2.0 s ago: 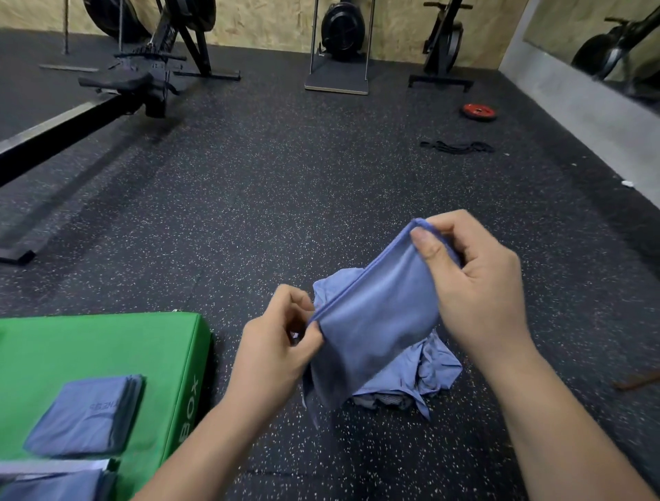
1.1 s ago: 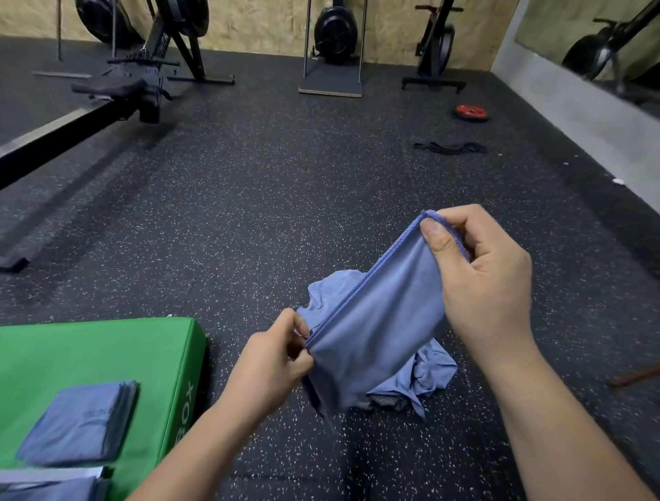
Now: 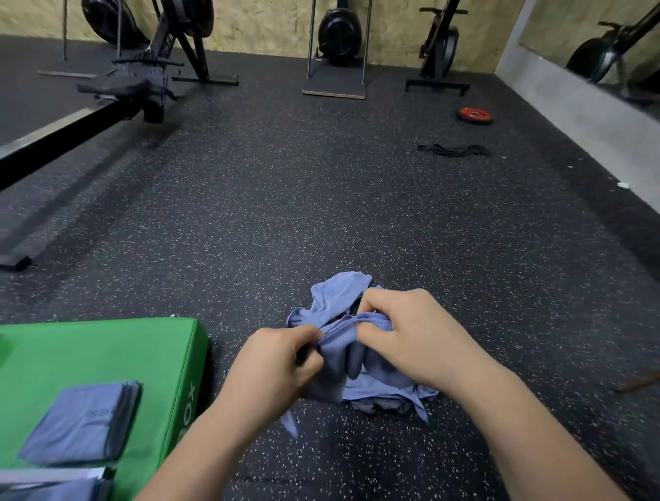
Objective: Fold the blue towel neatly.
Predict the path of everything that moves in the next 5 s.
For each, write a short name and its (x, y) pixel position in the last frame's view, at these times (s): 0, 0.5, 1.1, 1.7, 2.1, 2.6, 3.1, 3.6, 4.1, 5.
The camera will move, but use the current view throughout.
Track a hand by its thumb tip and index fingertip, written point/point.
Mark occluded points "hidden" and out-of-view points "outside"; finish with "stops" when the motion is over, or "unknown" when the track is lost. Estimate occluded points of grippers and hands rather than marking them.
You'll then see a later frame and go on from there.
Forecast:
blue towel: (342, 353) (356, 311) (356, 316) (363, 328) (363, 324) (363, 309) (369, 368) (336, 360) (329, 384) (325, 376)
left hand: (313, 355)/(314, 352) (281, 332)/(296, 326) (278, 331)/(279, 323) (289, 356)/(281, 356) (272, 351)/(251, 358) (251, 328)/(244, 328) (273, 325)/(283, 326) (291, 327)/(292, 315) (318, 333)/(322, 311) (310, 348)/(324, 301)
right hand: (366, 326)/(372, 331) (434, 275)/(438, 283) (446, 267)/(450, 276) (459, 263)/(460, 272) (463, 263)/(464, 272) (473, 263)/(471, 272) (422, 284)/(425, 286) (374, 320)/(388, 329) (340, 333)/(343, 349) (333, 339)/(326, 341)

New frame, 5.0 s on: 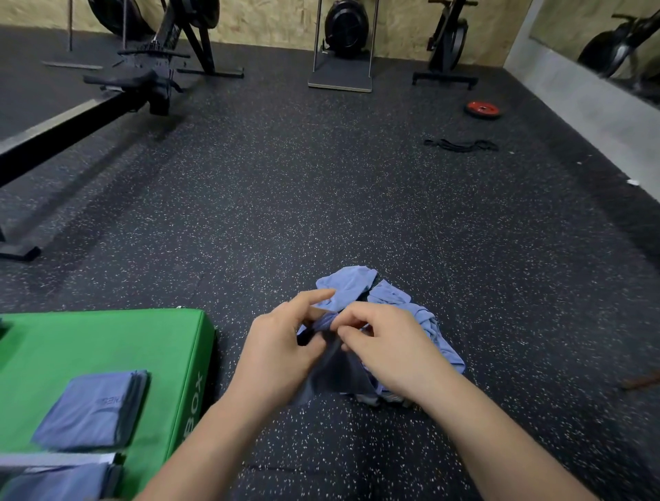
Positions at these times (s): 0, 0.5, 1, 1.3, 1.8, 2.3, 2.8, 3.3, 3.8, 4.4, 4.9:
blue towel: (335, 367) (341, 363) (362, 337) (364, 333) (356, 339) (317, 356) (322, 372) (365, 324) (361, 300) (342, 346) (325, 361)
left hand: (320, 339)/(335, 292) (324, 325)/(324, 305) (322, 331)/(304, 327) (339, 362)/(319, 355) (307, 336)/(287, 324) (317, 331)/(317, 301) (332, 341)/(327, 318) (316, 341)/(288, 345) (264, 287)/(270, 283) (295, 301)/(296, 299) (312, 305)/(318, 304)
right hand: (343, 330)/(336, 332) (337, 324)/(343, 327) (371, 289)/(372, 299) (371, 289)/(369, 299) (376, 300)/(379, 310) (337, 354)/(335, 317) (322, 324)/(316, 329) (408, 249)/(409, 257) (441, 237)/(440, 248) (374, 285)/(379, 290) (330, 320)/(327, 311)

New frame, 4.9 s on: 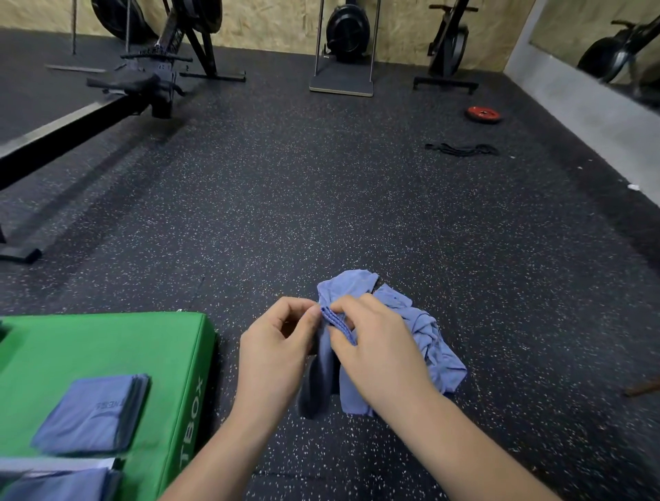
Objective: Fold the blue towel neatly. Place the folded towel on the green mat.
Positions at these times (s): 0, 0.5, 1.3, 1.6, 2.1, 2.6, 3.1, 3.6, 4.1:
blue towel: (328, 367) (313, 340) (349, 352) (359, 319) (350, 309) (347, 309) (256, 333) (90, 488) outside
left hand: (314, 310)/(321, 310) (310, 318)/(310, 298) (335, 352)/(332, 317) (325, 325)/(322, 313) (346, 337)/(334, 297) (340, 363)/(322, 294) (211, 324)/(209, 304) outside outside
right hand: (333, 326)/(330, 316) (327, 339)/(308, 308) (344, 310)/(359, 318) (386, 272)/(395, 284) (386, 261)/(392, 277) (382, 259)/(387, 277) (279, 301)/(284, 304) (131, 445)/(115, 432) outside

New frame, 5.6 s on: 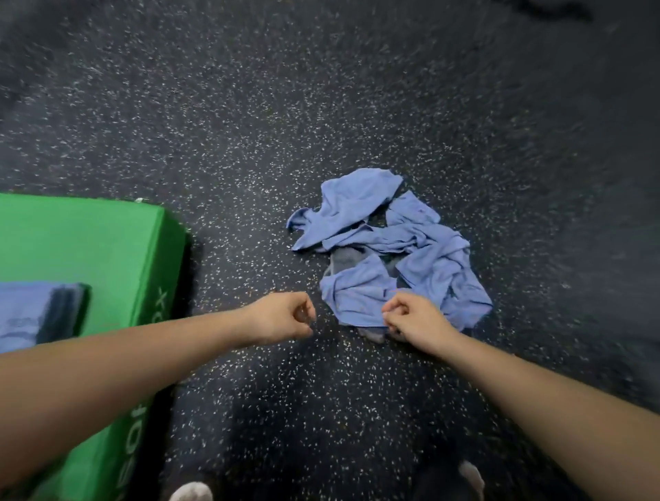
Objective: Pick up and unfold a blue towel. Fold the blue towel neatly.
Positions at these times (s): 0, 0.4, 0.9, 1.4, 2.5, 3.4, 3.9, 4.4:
blue towel: (366, 292) (377, 302) (374, 301) (410, 292) (367, 307) (315, 332) (316, 271) (282, 237)
left hand: (310, 332)/(311, 320) (344, 296)/(340, 273) (347, 291)/(347, 293) (405, 243)/(420, 236) (450, 221)/(431, 222) (369, 167)/(365, 180) (90, 22)/(106, 36) outside/(24, 19)
right hand: (384, 319)/(385, 321) (424, 329)/(424, 326) (410, 320)/(409, 316) (418, 258)/(400, 223) (498, 178)/(512, 192) (366, 231)/(378, 278) (447, 260)/(483, 280) (494, 199)/(477, 218)

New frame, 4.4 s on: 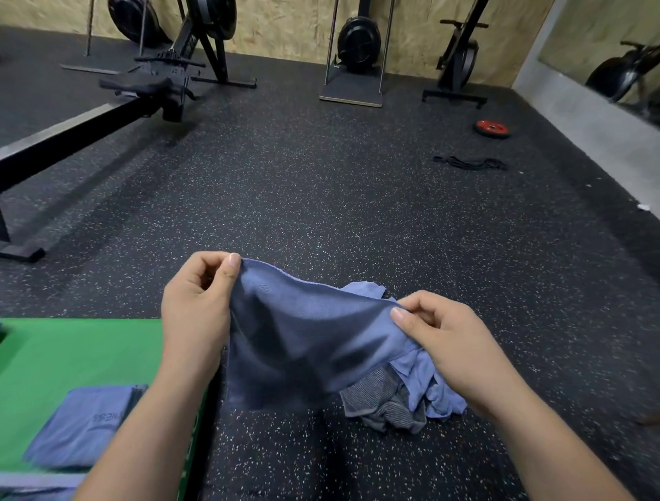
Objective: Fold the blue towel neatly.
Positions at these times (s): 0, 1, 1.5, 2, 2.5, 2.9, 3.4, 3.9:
blue towel: (307, 336) (328, 358) (337, 367) (330, 340) (341, 334) (344, 348) (329, 373) (389, 339)
left hand: (231, 255)/(236, 264) (337, 301)/(339, 299) (347, 320)/(348, 295) (315, 287)/(313, 282) (291, 280)/(293, 278) (322, 293)/(324, 288) (351, 310)/(339, 306) (334, 331)/(327, 321)
right hand: (391, 313)/(388, 319) (351, 304)/(362, 321) (359, 296)/(368, 322) (372, 316)/(399, 333) (394, 291)/(393, 292) (378, 308)/(382, 286) (357, 302)/(363, 318) (432, 263)/(428, 273)

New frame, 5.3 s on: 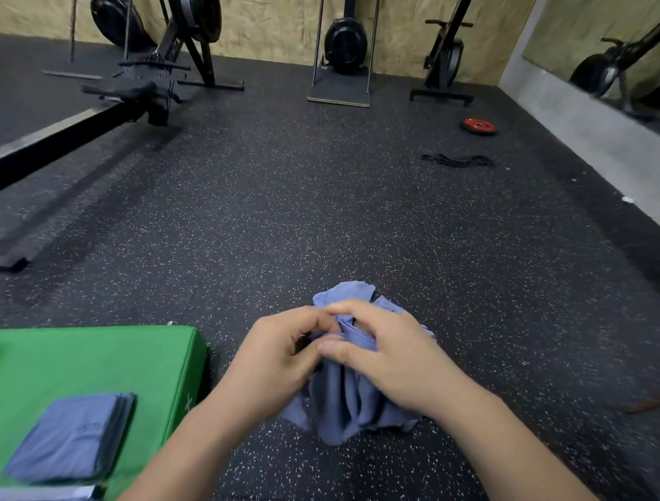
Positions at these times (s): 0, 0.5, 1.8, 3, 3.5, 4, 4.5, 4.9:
blue towel: (343, 390) (342, 393) (367, 318) (368, 309) (368, 313) (370, 315) (369, 315) (340, 409)
left hand: (333, 340)/(335, 344) (339, 358)/(323, 364) (292, 357)/(282, 362) (254, 314)/(232, 323) (252, 323)/(243, 320) (256, 334)/(246, 327) (267, 321)/(241, 317) (310, 330)/(295, 331)
right hand: (322, 349)/(323, 310) (338, 365)/(349, 362) (427, 285)/(439, 291) (463, 276)/(474, 292) (463, 283)/(478, 299) (471, 283)/(481, 299) (457, 284)/(467, 299) (366, 314)/(384, 323)

